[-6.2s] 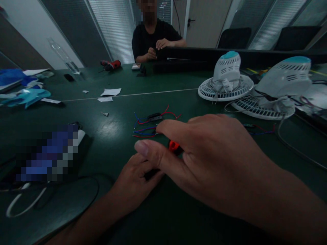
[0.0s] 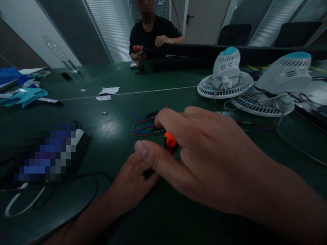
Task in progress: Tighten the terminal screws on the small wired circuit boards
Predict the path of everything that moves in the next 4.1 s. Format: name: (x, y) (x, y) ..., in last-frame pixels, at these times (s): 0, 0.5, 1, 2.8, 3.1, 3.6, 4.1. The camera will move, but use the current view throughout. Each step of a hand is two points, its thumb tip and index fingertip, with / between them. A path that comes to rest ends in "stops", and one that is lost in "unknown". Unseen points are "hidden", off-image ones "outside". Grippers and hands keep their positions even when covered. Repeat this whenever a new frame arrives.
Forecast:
orange and black screwdriver: (171, 142) (174, 138) (174, 142) (177, 142) (180, 139) stops
right hand: (151, 143)/(160, 137) (163, 135)/(159, 127) (146, 139)/(171, 148) (156, 140)/(176, 147) (165, 134)/(173, 138) (167, 142)/(164, 126) (162, 136)/(174, 141)

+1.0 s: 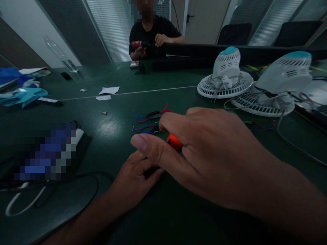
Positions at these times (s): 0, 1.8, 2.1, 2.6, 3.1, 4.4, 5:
orange and black screwdriver: (174, 142) (177, 141) (180, 139) (177, 137) (178, 137) (180, 142) (176, 139)
right hand: (146, 138)/(171, 147) (156, 139)/(176, 146) (165, 133)/(173, 137) (167, 142)/(164, 125) (162, 136)/(174, 140) (168, 143)/(173, 143) (164, 143)/(170, 140)

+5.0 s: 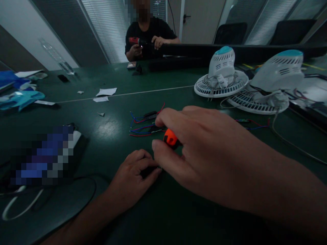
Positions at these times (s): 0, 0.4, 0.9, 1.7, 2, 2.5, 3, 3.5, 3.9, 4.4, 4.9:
orange and black screwdriver: (171, 139) (174, 138) (175, 143) (173, 145) (178, 142) (176, 145) (177, 141) (178, 148) (177, 143) (182, 144) (181, 139)
small circuit board with red and blue wires: hidden (162, 166) hidden hidden (162, 166) (162, 166) (162, 166) (160, 167) (158, 167) (162, 166) (150, 148)
left hand: (158, 168)/(161, 168) (158, 170)/(159, 169) (158, 167)/(159, 167) (157, 168)/(158, 172) (158, 171)/(159, 167) (155, 168)/(160, 167) (158, 171)/(159, 169) (157, 168)/(159, 168) (158, 170)/(160, 166) (158, 169)/(161, 166) (146, 155)/(148, 152)
right hand: (159, 142)/(165, 140) (159, 138)/(169, 145) (143, 143)/(174, 152) (163, 152)/(166, 147) (158, 139)/(177, 148) (172, 151)/(161, 143) (167, 141)/(170, 143) (152, 146)/(169, 146) (175, 148)/(169, 143) (164, 142)/(183, 150) (172, 141)/(181, 144)

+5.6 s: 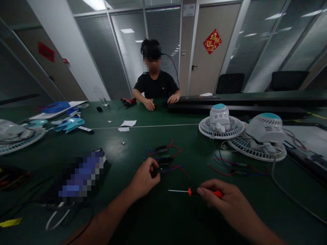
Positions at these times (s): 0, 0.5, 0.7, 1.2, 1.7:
orange and black screwdriver: (197, 192) (197, 188) (204, 195) (267, 185) (247, 181)
left hand: (158, 174)/(158, 168) (159, 170)/(162, 165) (159, 170)/(162, 167) (159, 170)/(160, 167) (167, 216)/(173, 217)
right hand: (199, 189)/(198, 193) (202, 185)/(200, 189) (210, 192)/(206, 192) (256, 187)/(250, 178) (243, 183)/(237, 175)

